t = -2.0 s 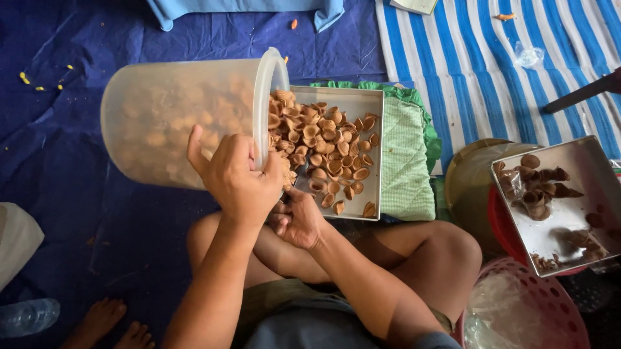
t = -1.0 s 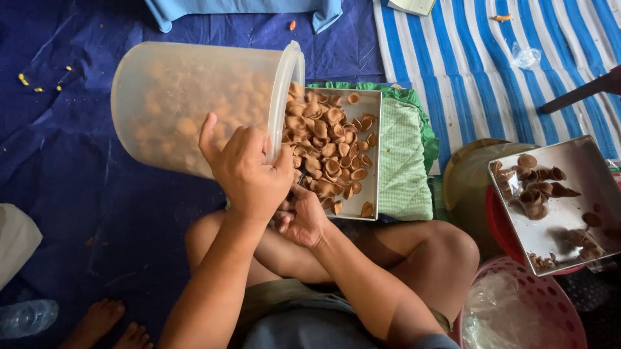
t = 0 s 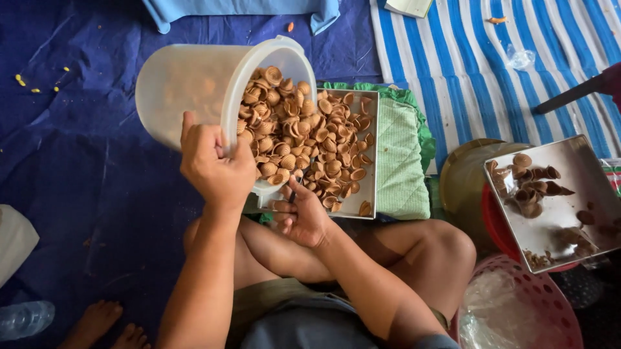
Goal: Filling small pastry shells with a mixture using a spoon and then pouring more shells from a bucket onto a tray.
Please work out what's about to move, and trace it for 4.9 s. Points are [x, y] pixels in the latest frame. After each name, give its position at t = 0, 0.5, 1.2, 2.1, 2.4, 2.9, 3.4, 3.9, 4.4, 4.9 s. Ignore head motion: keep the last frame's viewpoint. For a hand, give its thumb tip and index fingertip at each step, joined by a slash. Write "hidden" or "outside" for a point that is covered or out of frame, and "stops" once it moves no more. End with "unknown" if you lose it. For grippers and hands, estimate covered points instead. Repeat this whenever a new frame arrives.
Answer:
translucent plastic bucket of pastry shells: [225, 109] [225, 108] [224, 107] [222, 109] [224, 112] [220, 113] [218, 115] [211, 120] [198, 121] [148, 149]
metal spoon: [294, 186] [321, 184] [305, 111] [286, 146] [310, 143] [274, 165] [301, 135] [284, 168] [322, 166] [346, 161]
left hand: [231, 137]/[227, 150] [224, 140]/[219, 151] [227, 133]/[220, 147] [221, 141]/[218, 152] [218, 141]/[214, 153] [217, 144]/[214, 155] [214, 145]/[210, 157] [204, 150]/[199, 164] [162, 157]/[153, 169] [105, 203]/[99, 196]
right hand: [292, 176]/[287, 193] [331, 239]/[338, 224] [325, 129]/[317, 120] [301, 168]/[291, 150] [319, 170]/[316, 151] [292, 183]/[284, 171] [316, 164]/[311, 149] [300, 189]/[293, 177] [333, 190]/[330, 175] [350, 187]/[354, 169]

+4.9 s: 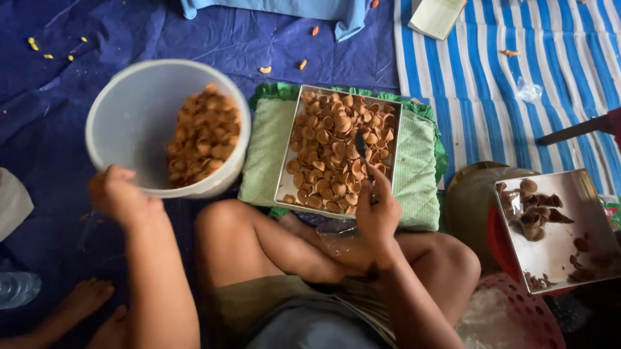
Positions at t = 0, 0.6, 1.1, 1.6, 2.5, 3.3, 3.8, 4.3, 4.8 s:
translucent plastic bucket of pastry shells: [169, 129] [149, 165] [144, 174] stops
metal spoon: [365, 159] [352, 159] [379, 194] [541, 303] [519, 301] [536, 314] [550, 313] [596, 326] outside
left hand: [123, 177]/[118, 169] [124, 214]/[117, 212] [113, 222]/[128, 220] [183, 225]/[164, 230] [288, 234]/[281, 234] [290, 237]/[285, 231] stops
right hand: [366, 184]/[373, 168] [356, 187]/[358, 167] [379, 213]/[389, 191] [521, 301]/[517, 294] [507, 347]/[501, 344] [520, 327]/[527, 337] [519, 330]/[533, 341] [552, 342]/outside [600, 348]/outside

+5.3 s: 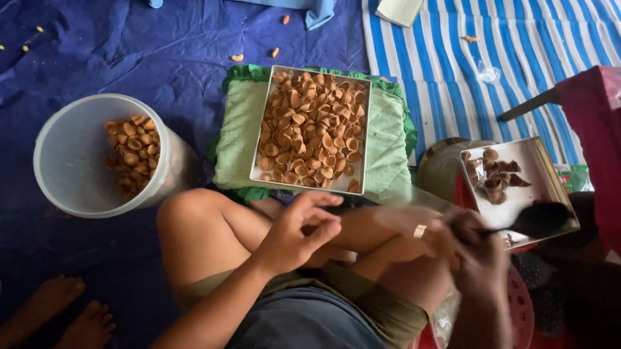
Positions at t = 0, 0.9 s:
metal spoon: [522, 224] [375, 153]
small clear plastic bag: [412, 215] [319, 181]
left hand: [333, 228]/[333, 202] [319, 181]/[328, 175]
right hand: [437, 229]/[450, 240] [332, 182]/[353, 181]

